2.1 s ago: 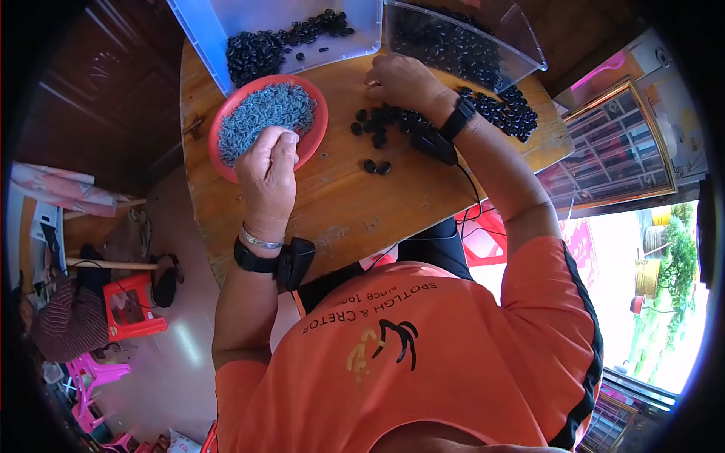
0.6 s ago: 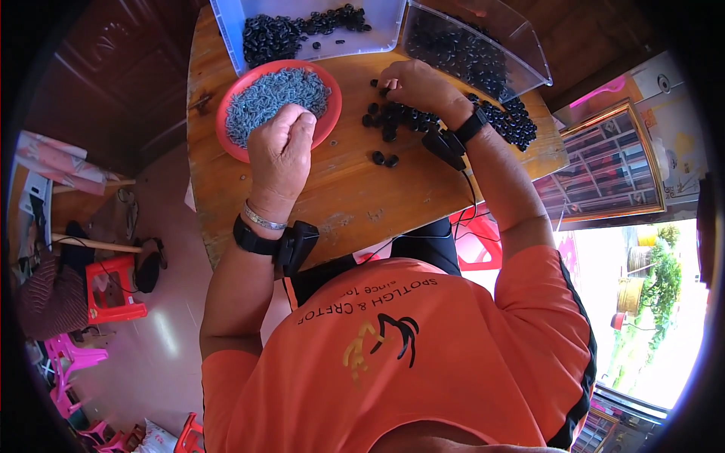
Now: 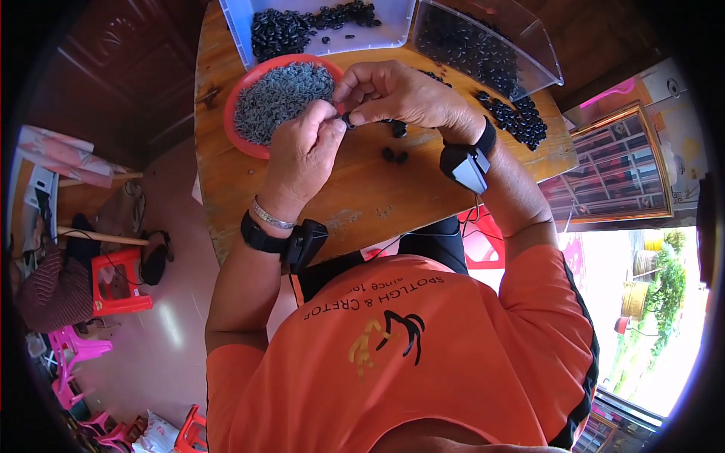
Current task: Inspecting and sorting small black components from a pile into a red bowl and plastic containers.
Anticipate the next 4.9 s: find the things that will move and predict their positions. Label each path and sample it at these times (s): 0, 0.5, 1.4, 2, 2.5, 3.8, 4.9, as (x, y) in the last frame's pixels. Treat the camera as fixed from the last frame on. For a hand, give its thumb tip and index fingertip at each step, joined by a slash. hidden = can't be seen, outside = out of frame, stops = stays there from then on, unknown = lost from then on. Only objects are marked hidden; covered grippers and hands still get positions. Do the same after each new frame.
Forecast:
black oval plastic shell: (347, 118) (327, 114) (319, 107) (323, 111) (318, 117) hidden (264, 96)
left hand: (339, 122)/(334, 121) (322, 117)/(325, 126) (317, 112)/(324, 122) (316, 111)/(320, 121) (309, 114)/(315, 124) (270, 93)/(277, 103) (266, 100)/(276, 104)
right hand: (354, 122)/(336, 103) (367, 112)/(360, 105) (331, 113)/(329, 106) (336, 117)/(329, 104) (339, 112)/(332, 101) (310, 97)/(310, 92) (310, 114)/(306, 106)

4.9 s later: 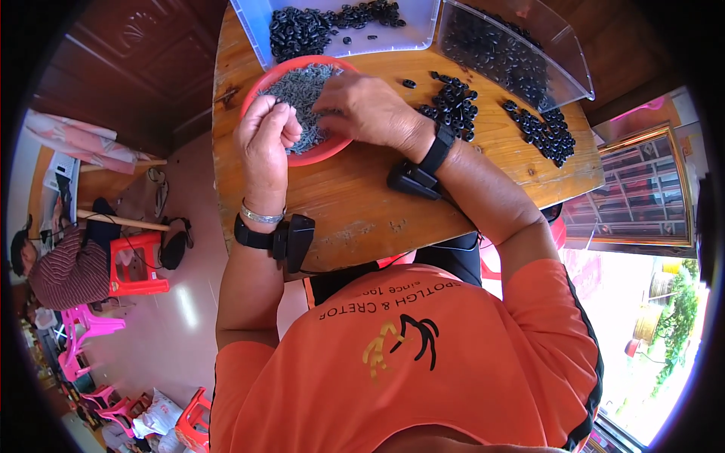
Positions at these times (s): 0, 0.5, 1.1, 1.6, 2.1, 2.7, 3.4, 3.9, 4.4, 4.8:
black oval plastic shell: (279, 101) (281, 101) (301, 106) (317, 110) (319, 113) (311, 109) (327, 117) (313, 111) (328, 119) (328, 120)
black oval plastic shell: hidden hidden hidden hidden hidden (400, 120) (353, 119) (342, 118) (348, 109) (343, 109)
small gray pin: hidden (317, 97) (325, 100) (322, 108) (324, 112) (327, 111) (332, 109) (317, 104) (334, 112) (334, 115)
left hand: (280, 104)/(292, 109) (285, 103)/(293, 114) (313, 115)/(313, 123) (321, 120)/(318, 126) (321, 120)/(323, 129) (312, 115)/(314, 126) (320, 118)/(332, 125) (308, 115)/(321, 121) (324, 122)/(330, 134) (326, 123)/(331, 134)
right hand: (329, 117)/(325, 109) (327, 102)/(319, 99) (332, 102)/(324, 94) (333, 114)/(322, 106) (332, 110)/(324, 104) (402, 122)/(399, 113) (360, 119)/(353, 113) (350, 115)/(337, 112) (363, 104)/(342, 99) (357, 112)/(341, 101)

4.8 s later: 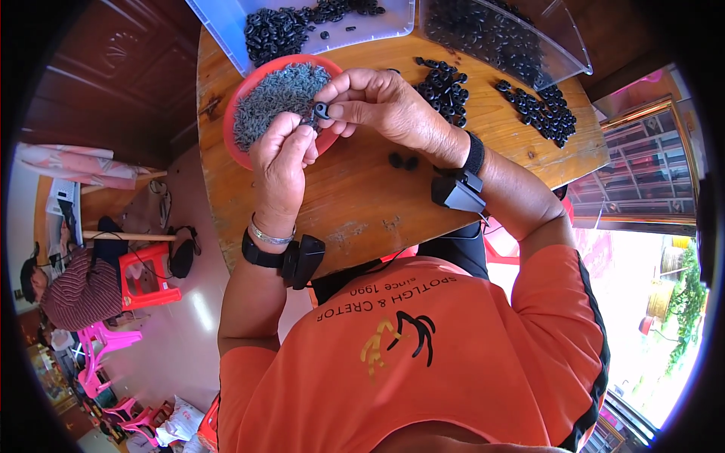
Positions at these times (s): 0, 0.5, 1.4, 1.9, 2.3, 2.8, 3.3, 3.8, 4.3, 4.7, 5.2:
black oval plastic shell: (322, 110) (319, 128) (328, 109) (322, 119) (320, 120) (321, 122) hidden hidden hidden hidden hidden
black oval plastic shell: (419, 61) (419, 61) (419, 61) (419, 61) (419, 61) (419, 61) (419, 61) (419, 61) (419, 61) (419, 61) (379, 66)
right hand: (336, 111)/(319, 101) (330, 132)/(314, 121) (339, 108)/(326, 102) (332, 120)/(324, 114) (332, 123)/(319, 115) (333, 125)/(319, 117) (331, 143)/(316, 121) (332, 143)/(319, 118) (371, 64)/(359, 47) (430, 32)/(426, 24) (424, 55)/(422, 53)

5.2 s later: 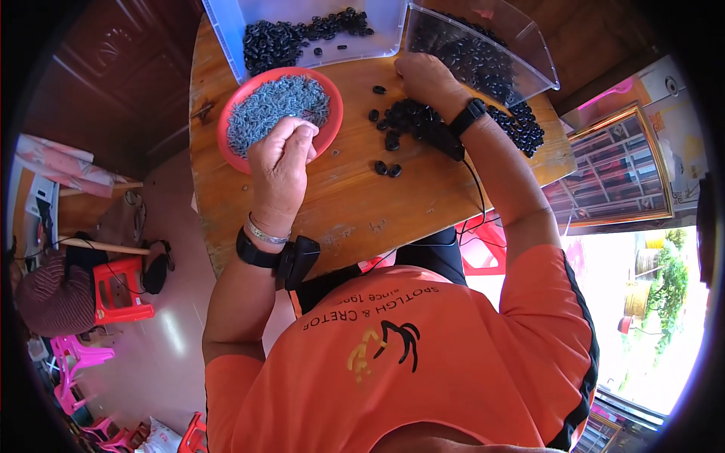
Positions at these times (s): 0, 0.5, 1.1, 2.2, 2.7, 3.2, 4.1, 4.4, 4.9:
black oval plastic shell: (370, 82) (332, 88) hidden (273, 120) (288, 129) hidden hidden hidden hidden
left hand: (306, 128)/(316, 134) (301, 124)/(312, 129) (276, 117)/(290, 117) (274, 122)/(284, 135) (282, 127)/(293, 134) (245, 113)/(256, 113) (258, 112)/(270, 122) (260, 114)/(271, 121) (265, 113)/(277, 122)
right hand: (406, 75)/(404, 73) (339, 91)/(328, 85) (296, 127)/(288, 116) (312, 117)/(312, 109) (304, 126)/(305, 124) (314, 119)/(311, 117) (303, 126)/(304, 122) (301, 130)/(301, 125) (298, 115)/(294, 115)

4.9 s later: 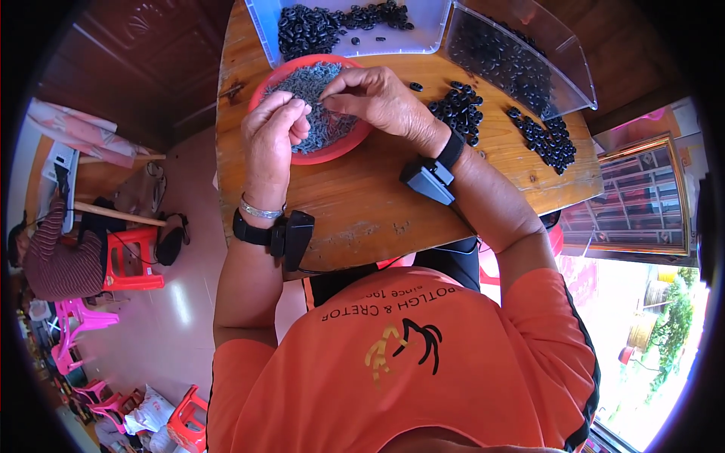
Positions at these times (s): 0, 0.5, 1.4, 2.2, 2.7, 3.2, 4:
black oval plastic shell: hidden hidden hidden (336, 118) (320, 113) (324, 114) (334, 117)
black oval plastic shell: (416, 86) (416, 86) (416, 86) (416, 86) (416, 86) (407, 85) (351, 99)
small gray pin: (319, 102) (336, 97) (339, 104) (338, 115) hidden hidden hidden
left hand: (297, 99)/(309, 110) (316, 107)/(322, 113) (324, 115)/(323, 119) (337, 123)/(335, 135) (318, 114)/(323, 127) (324, 118)/(324, 131) (332, 119)/(338, 134)
right hand: (331, 104)/(327, 103) (341, 99)/(343, 104) (350, 108)/(346, 101) (353, 115)/(350, 109) (421, 69)/(423, 62) (405, 78)/(405, 76) (357, 105)/(346, 93)

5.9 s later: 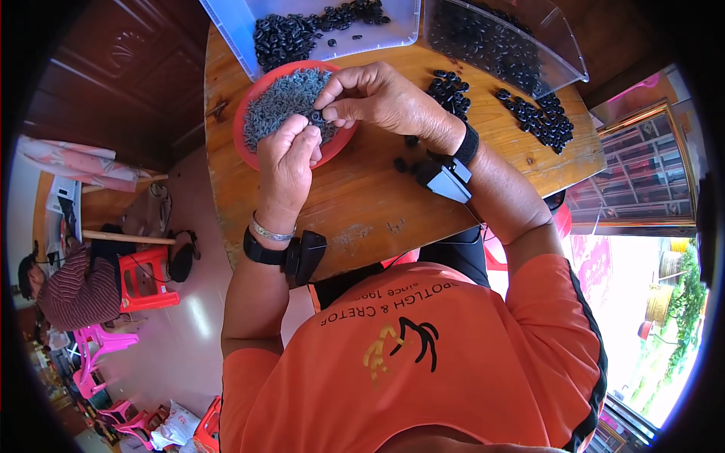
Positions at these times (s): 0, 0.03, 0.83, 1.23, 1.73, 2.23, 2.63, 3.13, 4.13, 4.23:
black oval plastic shell: (318, 117) (318, 117) (311, 117) (309, 119) (310, 119) (306, 117) (307, 120) (307, 118) (318, 131) (314, 132)
right hand: (327, 116)/(317, 110) (327, 116)/(317, 110) (323, 121)/(312, 110) (320, 123)/(311, 114) (323, 122)/(307, 112) (317, 121)/(303, 110) (316, 125)/(303, 117) (319, 123)/(306, 115) (326, 128)/(309, 123) (321, 131)/(306, 124)

